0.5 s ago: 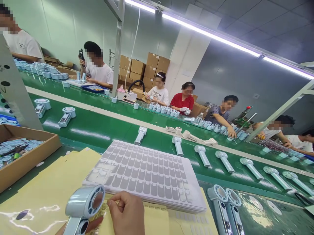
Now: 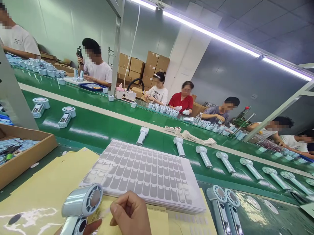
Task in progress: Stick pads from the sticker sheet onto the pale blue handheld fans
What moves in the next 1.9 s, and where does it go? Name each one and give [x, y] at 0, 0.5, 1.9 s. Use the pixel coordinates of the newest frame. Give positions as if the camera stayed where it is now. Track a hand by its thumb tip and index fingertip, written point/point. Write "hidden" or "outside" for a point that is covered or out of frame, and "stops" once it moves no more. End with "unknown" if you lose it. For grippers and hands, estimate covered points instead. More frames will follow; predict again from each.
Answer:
right hand: [108, 204]/[111, 212] [103, 231]/[107, 227] [177, 160]/[174, 151]

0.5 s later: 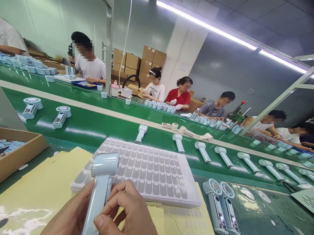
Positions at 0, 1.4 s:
right hand: [95, 231]/[98, 226] [172, 156]/[170, 147]

